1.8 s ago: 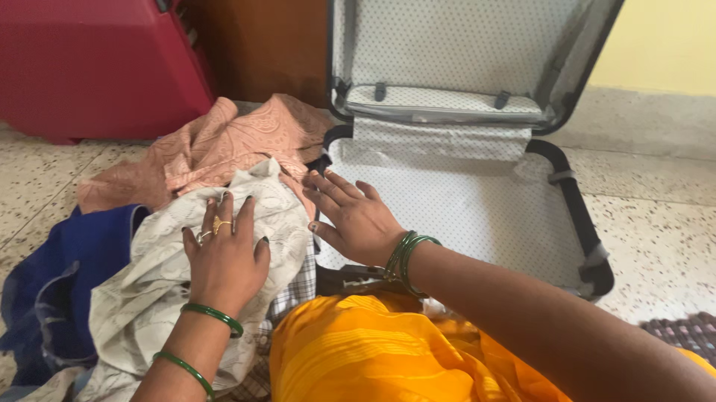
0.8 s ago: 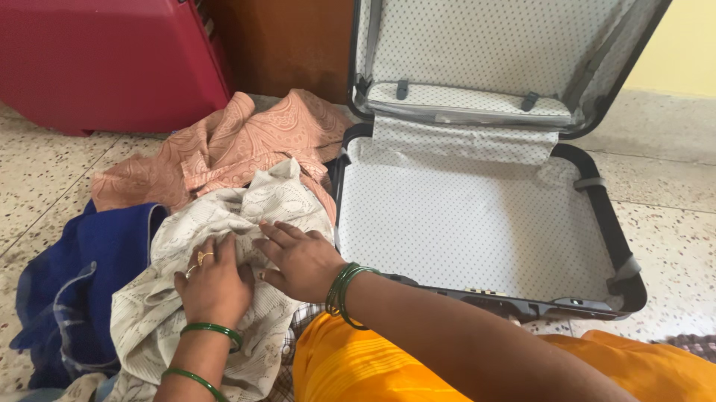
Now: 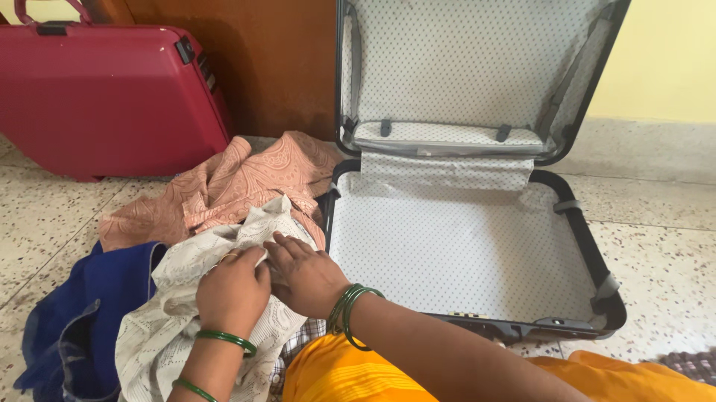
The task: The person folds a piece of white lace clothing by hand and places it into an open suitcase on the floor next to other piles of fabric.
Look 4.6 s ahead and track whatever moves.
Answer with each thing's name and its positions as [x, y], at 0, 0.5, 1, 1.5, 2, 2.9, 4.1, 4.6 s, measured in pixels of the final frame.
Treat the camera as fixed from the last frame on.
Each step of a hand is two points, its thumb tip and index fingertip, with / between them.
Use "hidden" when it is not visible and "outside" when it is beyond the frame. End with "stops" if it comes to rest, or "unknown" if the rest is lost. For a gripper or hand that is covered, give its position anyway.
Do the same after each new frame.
white lace cloth: [213, 293] [231, 283] [354, 277] [487, 234] [444, 327] [349, 312] [355, 266] [352, 285]
left hand: [263, 265]/[259, 251] [289, 238]/[287, 222] [354, 181]/[351, 171] [448, 160]/[453, 140] [422, 306]/[417, 280] [363, 280]/[364, 260] [359, 264]/[347, 237] [353, 269]/[344, 239]
right hand: [272, 289]/[270, 241] [291, 267]/[288, 238] [392, 228]/[391, 227] [557, 173]/[544, 169] [614, 252]/[613, 237] [368, 293]/[366, 279] [414, 183]/[430, 161] [369, 305]/[370, 292]

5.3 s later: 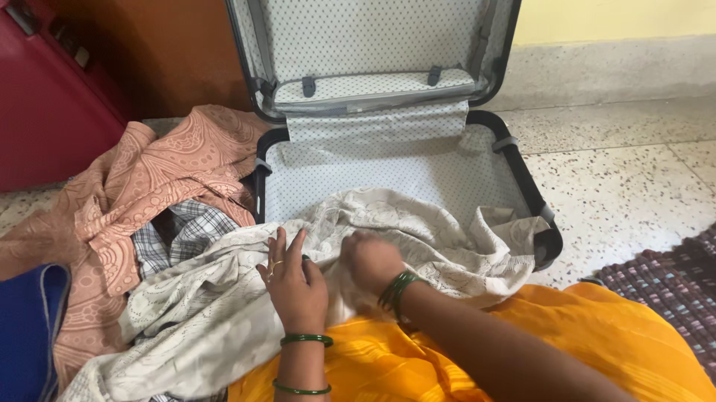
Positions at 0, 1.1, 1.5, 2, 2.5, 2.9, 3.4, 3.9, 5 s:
white lace cloth: [330, 274] [351, 251] [343, 250] [346, 247] [346, 245] [364, 249] [428, 211] [433, 213] [445, 240]
left hand: [307, 263]/[303, 232] [301, 265]/[296, 240] [302, 263]/[297, 238] [306, 262]/[304, 237] [350, 274]/[315, 230] [340, 249]/[340, 225] [434, 149]/[447, 145] [437, 160]/[454, 150] [452, 172]/[452, 176]
right hand: [346, 264]/[351, 254] [324, 326]/[312, 295] [319, 293]/[320, 279] [318, 287]/[322, 275] [372, 215]/[374, 208] [424, 199]/[420, 195] [455, 199]/[453, 167] [480, 207]/[454, 197] [467, 190]/[461, 184]

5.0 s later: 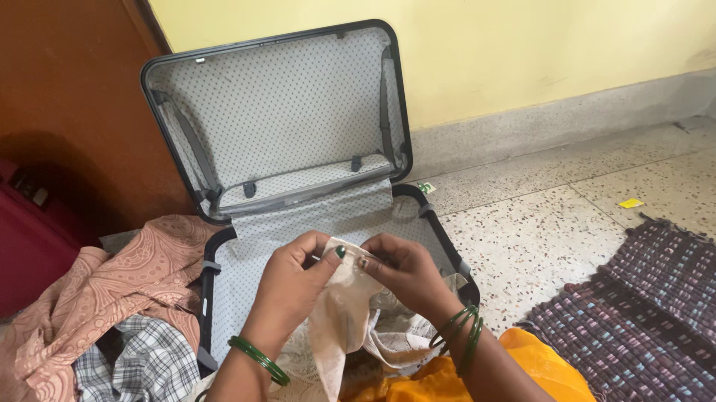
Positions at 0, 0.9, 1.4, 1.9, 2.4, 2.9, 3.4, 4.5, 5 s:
white lace cloth: [347, 313] [297, 311] [285, 324] [288, 326] [293, 329] [311, 330] [307, 325] [308, 322] [300, 323]
left hand: [339, 254]/[343, 255] [215, 250]/[216, 243] [200, 303]/[204, 296] [248, 296]/[250, 291] [261, 294]/[259, 278] [270, 300]/[267, 287] [252, 301]/[247, 287] [240, 307]/[247, 300] [260, 301]/[252, 281]
right hand: [362, 264]/[359, 258] [356, 269]/[354, 268] [349, 268]/[347, 269] [280, 279]/[282, 275] [273, 291]/[269, 284] [279, 305]/[277, 293] [299, 311]/[300, 302] [329, 275]/[328, 274] [301, 288]/[305, 288]

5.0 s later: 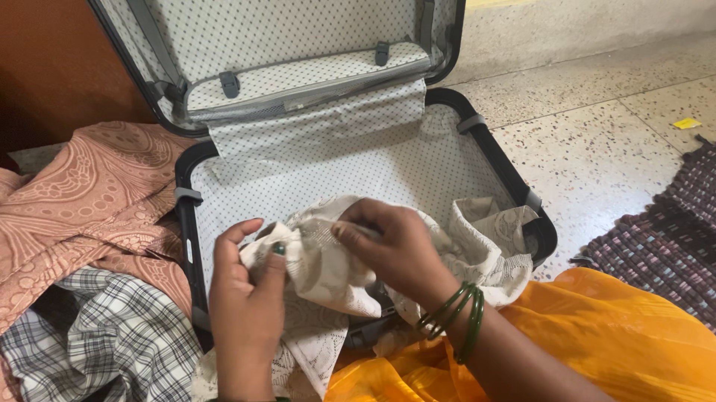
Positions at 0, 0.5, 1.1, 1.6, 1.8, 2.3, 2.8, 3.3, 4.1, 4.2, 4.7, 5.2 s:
white lace cloth: [341, 279] [343, 293] [340, 282] [337, 280] [337, 275] [341, 291] [337, 288] [331, 279] [333, 287] [333, 289] [321, 278] [329, 274]
left hand: [281, 250]/[264, 222] [312, 259]/[307, 238] [289, 260]/[284, 243] [263, 272]/[272, 268] [258, 254]/[259, 244] [306, 249]/[303, 237] [291, 252]/[289, 242] [280, 267]/[288, 260] [310, 251]/[303, 241] [308, 252]/[299, 244] [267, 273]/[269, 254] [289, 253]/[288, 240]
right hand: [341, 231]/[342, 230] [328, 264]/[308, 248] [375, 223]/[362, 219] [381, 243]/[374, 247] [374, 223]/[377, 230] [338, 254]/[326, 238] [336, 261]/[324, 240] [385, 247]/[378, 251] [325, 280]/[301, 252] [326, 284]/[303, 249] [395, 276]/[389, 277] [345, 218]/[341, 218]

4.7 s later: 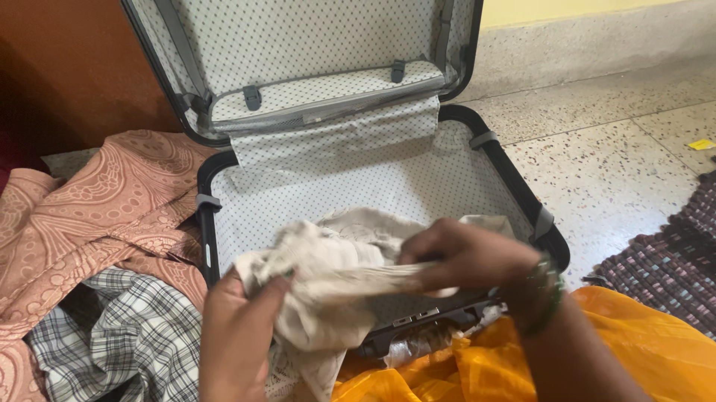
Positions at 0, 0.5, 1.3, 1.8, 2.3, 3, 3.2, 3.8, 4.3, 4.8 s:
white lace cloth: [336, 285] [344, 282] [394, 295] [481, 305] hidden outside [604, 390] [586, 353] [522, 277] [500, 315]
left hand: [285, 278]/[287, 260] [306, 260]/[305, 247] [386, 247]/[379, 228] [450, 195]/[445, 157] unknown
right hand: [408, 286]/[401, 287] [361, 228]/[356, 228] [421, 247]/[422, 214] [545, 227]/[536, 181] unknown

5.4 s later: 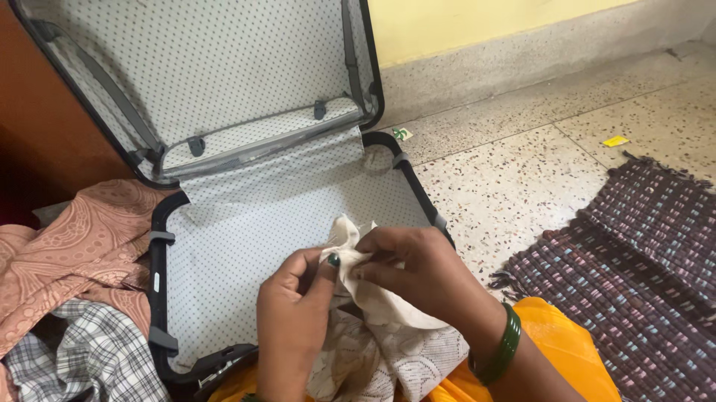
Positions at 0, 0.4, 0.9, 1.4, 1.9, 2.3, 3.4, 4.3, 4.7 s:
white lace cloth: [380, 324] [373, 340] [371, 346] [374, 345] [369, 327] [359, 316] [302, 204] [298, 227] [268, 216]
left hand: [333, 259]/[340, 254] [329, 266]/[342, 260] [333, 275]/[347, 263] [339, 286]/[344, 267] [322, 279]/[336, 273] [341, 314]/[340, 303] [218, 172]/[227, 160] [192, 173]/[200, 165] [43, 193]/[36, 181]
right hand: [365, 275]/[359, 253] [355, 281]/[346, 265] [346, 282]/[353, 262] [344, 286]/[336, 240] [366, 281]/[352, 260] [368, 293]/[363, 286] [332, 259]/[327, 234] [346, 262]/[356, 227] [483, 191]/[457, 160]

